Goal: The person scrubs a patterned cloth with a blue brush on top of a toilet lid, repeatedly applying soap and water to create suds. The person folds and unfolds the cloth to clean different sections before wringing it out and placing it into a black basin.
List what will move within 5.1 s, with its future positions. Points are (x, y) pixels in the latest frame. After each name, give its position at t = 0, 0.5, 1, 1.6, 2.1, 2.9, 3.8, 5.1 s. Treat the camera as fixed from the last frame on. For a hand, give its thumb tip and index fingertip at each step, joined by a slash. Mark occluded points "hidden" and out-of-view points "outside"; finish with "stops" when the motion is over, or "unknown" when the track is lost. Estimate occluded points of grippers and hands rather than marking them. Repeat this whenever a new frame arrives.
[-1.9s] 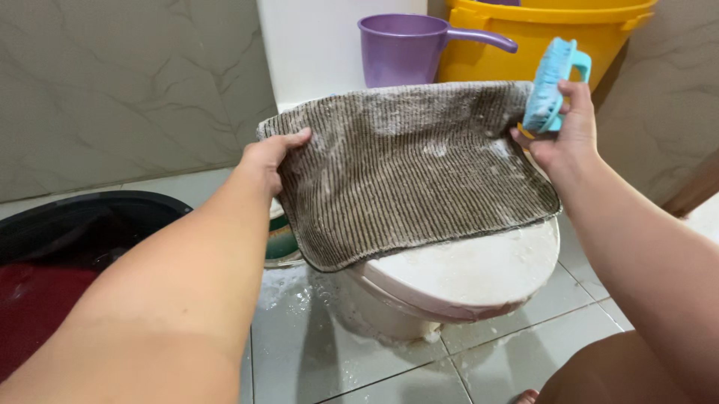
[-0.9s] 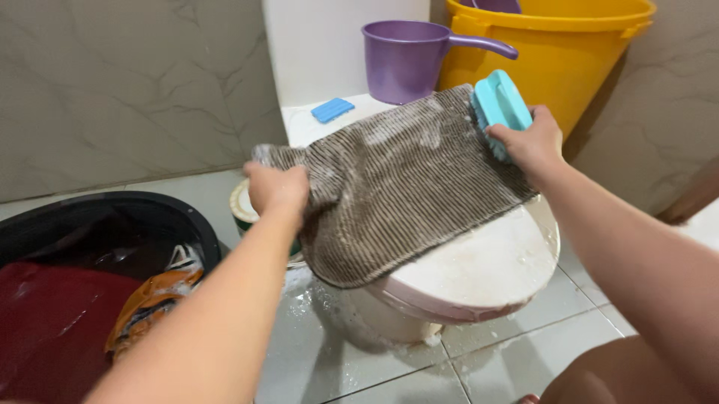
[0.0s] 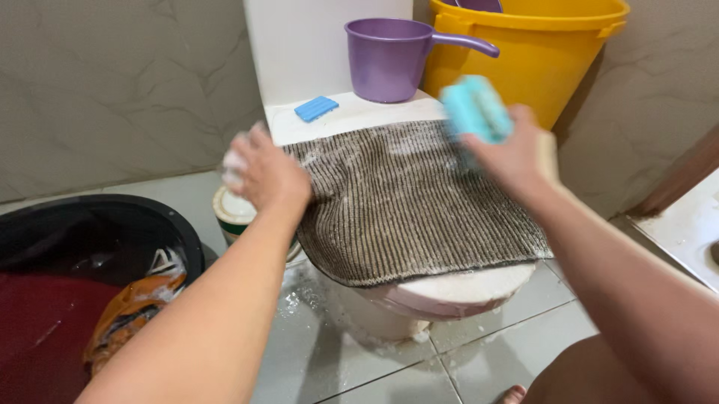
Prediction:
gray-brown ribbed cloth: (410, 204) (408, 204) (407, 206) (409, 203) (406, 206) (418, 197) (416, 199) (420, 186)
light blue scrub brush: (476, 114) (498, 119) (461, 119) (500, 133) (450, 137) (417, 115) (345, 126) (305, 145)
left hand: (294, 155)/(263, 135) (375, 180)/(342, 146) (373, 180)/(339, 148) (376, 179)/(342, 143) (329, 172)/(280, 157) (334, 192)/(290, 163) (337, 198)/(260, 162) (334, 195)/(283, 151)
right hand: (465, 137)/(509, 112) (482, 139)/(509, 98) (457, 147)/(474, 103) (485, 155)/(515, 107) (445, 165)/(459, 114) (398, 141)/(412, 94) (339, 152)/(342, 105) (315, 176)/(308, 127)

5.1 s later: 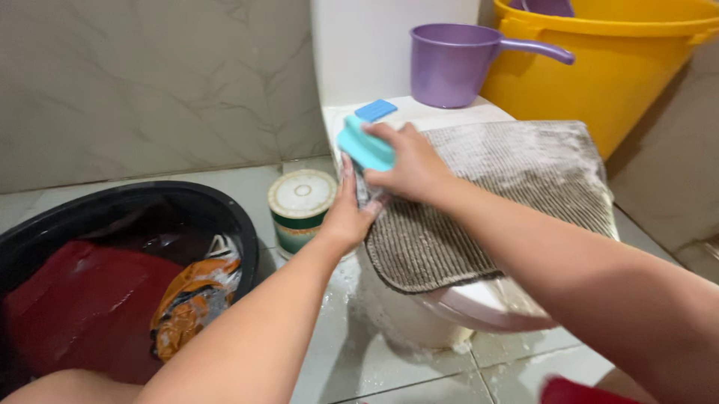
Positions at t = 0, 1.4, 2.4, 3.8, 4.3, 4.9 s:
gray-brown ribbed cloth: (477, 196) (465, 203) (472, 217) (477, 201) (457, 194) (442, 202)
light blue scrub brush: (365, 146) (460, 140) (413, 176) (440, 195) (513, 180) (468, 182)
left hand: (387, 197)/(343, 150) (380, 197)/(358, 161) (347, 158)/(369, 167) (355, 156)/(357, 163) (397, 198)/(365, 177) (352, 191)/(330, 180)
right hand: (372, 177)/(369, 129) (454, 174)/(478, 119) (426, 208)/(403, 155) (444, 232)/(450, 171) (511, 207)/(529, 158) (454, 214)/(474, 160)

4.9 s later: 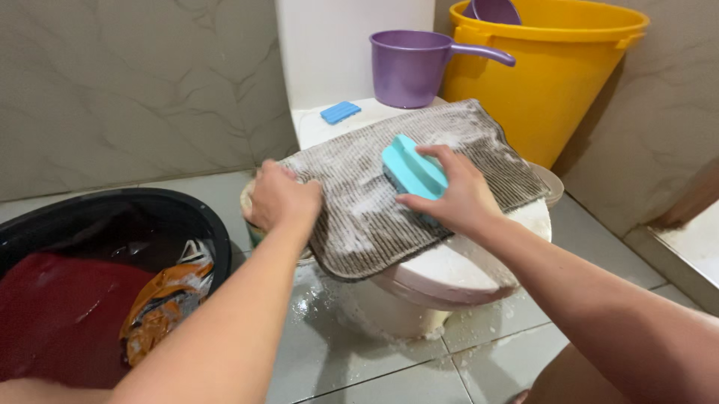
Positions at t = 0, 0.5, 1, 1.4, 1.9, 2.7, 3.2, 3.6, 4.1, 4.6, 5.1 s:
light blue scrub brush: (415, 172) (499, 155) (456, 169) (417, 185) (461, 156) (439, 169) (412, 182) (509, 148) (515, 154) (475, 165) (468, 140)
left hand: (311, 188)/(288, 179) (393, 189)/(370, 155) (398, 194)/(374, 157) (398, 197)/(375, 157) (398, 196)/(373, 158) (397, 196)/(374, 157) (397, 195)/(376, 155) (398, 195)/(376, 156) (381, 193)/(376, 188) (386, 195)/(372, 182) (391, 196)/(359, 159)
right hand: (404, 201)/(419, 152) (485, 167)/(512, 131) (450, 196)/(466, 148) (418, 216)/(437, 166) (450, 185)/(475, 141) (425, 200)/(451, 151) (413, 210)/(435, 159) (493, 172)/(528, 128) (495, 169)/(535, 128) (466, 188)/(483, 139) (462, 169)/(488, 130)

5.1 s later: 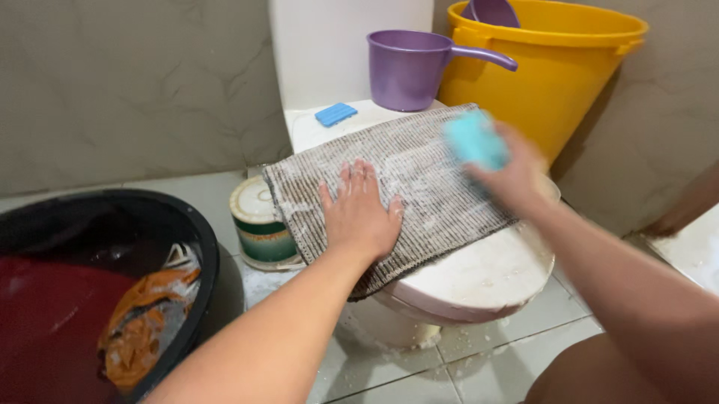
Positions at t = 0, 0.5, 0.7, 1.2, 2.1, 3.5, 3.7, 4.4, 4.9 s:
light blue scrub brush: (475, 143) (449, 182) (521, 161) (527, 159) (429, 187) (476, 105) (400, 146) (511, 169) (558, 130)
left hand: (396, 202)/(362, 163) (394, 200)/(363, 163) (394, 201)/(363, 165) (395, 200)/(364, 163) (393, 200)/(365, 163) (396, 198)/(361, 162) (398, 201)/(362, 162) (400, 201)/(367, 165) (367, 310)/(389, 230)
right hand: (469, 173)/(495, 131) (451, 218)/(461, 163) (505, 179)/(538, 138) (506, 174)/(539, 132) (431, 226)/(439, 171) (471, 133)/(486, 91) (409, 179)/(410, 128) (498, 190)/(524, 145) (585, 120)/(573, 123)

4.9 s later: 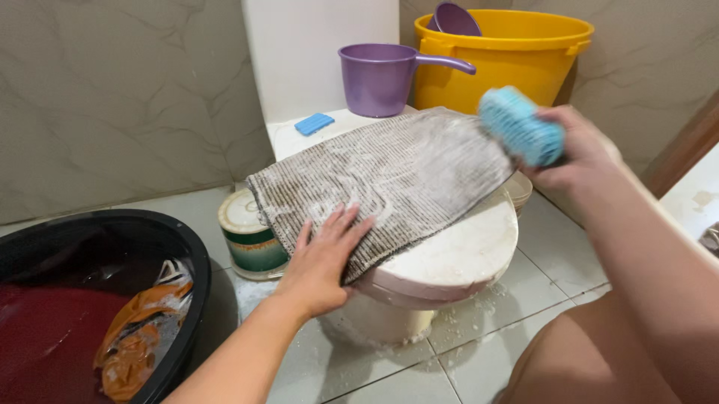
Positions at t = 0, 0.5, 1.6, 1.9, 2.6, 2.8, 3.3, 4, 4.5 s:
gray-brown ribbed cloth: (380, 182) (388, 189) (386, 198) (374, 202) (431, 158) (402, 176) (399, 183) stops
light blue scrub brush: (520, 126) (604, 88) (393, 168) (452, 140) (386, 156) (415, 149) (389, 148) (468, 137) (395, 147)
left hand: (353, 292)/(371, 219) (333, 167)/(341, 167) (310, 187)/(294, 193) (311, 208)/(278, 210) (360, 177)/(340, 169) (366, 176)/(339, 175) (362, 176)/(347, 183) (331, 167)/(320, 184) (312, 162)/(311, 181)
right hand: (541, 115)/(533, 119) (632, 89)/(615, 89) (397, 198)/(394, 153) (450, 162)/(461, 121) (389, 179)/(395, 135) (417, 174)/(421, 131) (390, 173)/(392, 133) (463, 159)/(473, 121) (396, 172)/(400, 130)

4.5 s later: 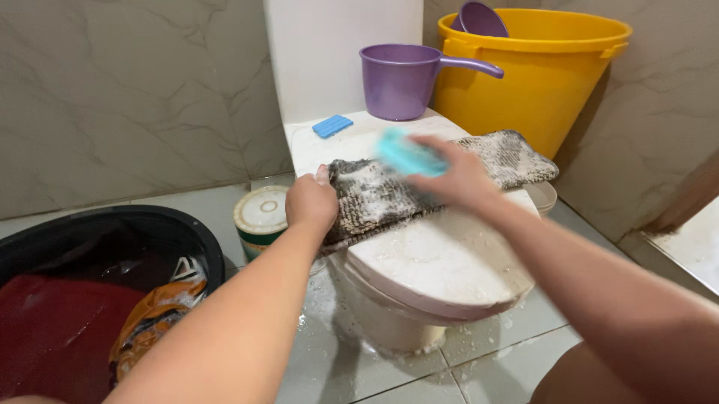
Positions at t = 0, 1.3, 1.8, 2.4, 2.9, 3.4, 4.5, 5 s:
gray-brown ribbed cloth: (410, 191) (410, 199) (408, 198) (436, 187) (407, 202) (404, 199) (405, 202) (404, 207)
light blue scrub brush: (410, 155) (453, 142) (488, 145) (538, 134) (491, 127) (481, 140) (517, 172) (514, 143)
left hand: (323, 168)/(321, 187) (346, 216)/(331, 213) (341, 203)/(333, 202) (434, 183)/(417, 160) (401, 210)/(381, 217) (387, 212)/(374, 215) (398, 192)/(380, 203) (418, 233)/(413, 217)
right hand: (411, 182)/(416, 137) (449, 175)/(449, 160) (477, 164)/(483, 148) (545, 132)/(556, 117) (473, 138)/(504, 100) (460, 151)/(480, 96) (496, 179)/(521, 130) (496, 157)/(533, 105)

